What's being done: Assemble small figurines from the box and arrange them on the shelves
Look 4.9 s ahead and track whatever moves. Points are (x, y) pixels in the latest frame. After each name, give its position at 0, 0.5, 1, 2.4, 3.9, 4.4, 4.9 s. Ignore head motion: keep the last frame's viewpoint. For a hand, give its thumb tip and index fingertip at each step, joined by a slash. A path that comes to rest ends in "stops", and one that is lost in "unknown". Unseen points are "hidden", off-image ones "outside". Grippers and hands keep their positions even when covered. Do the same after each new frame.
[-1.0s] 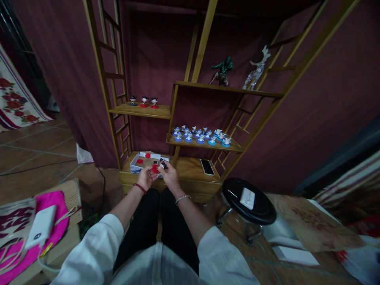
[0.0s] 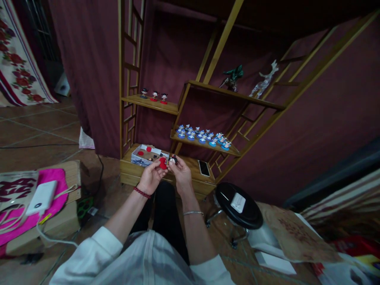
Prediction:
small black-haired doll figurine: (172, 161) (172, 159) (169, 158) (166, 154) stops
right hand: (170, 162)/(172, 157) (169, 162)/(172, 154) (167, 160)/(170, 152) (165, 158)/(163, 148) stops

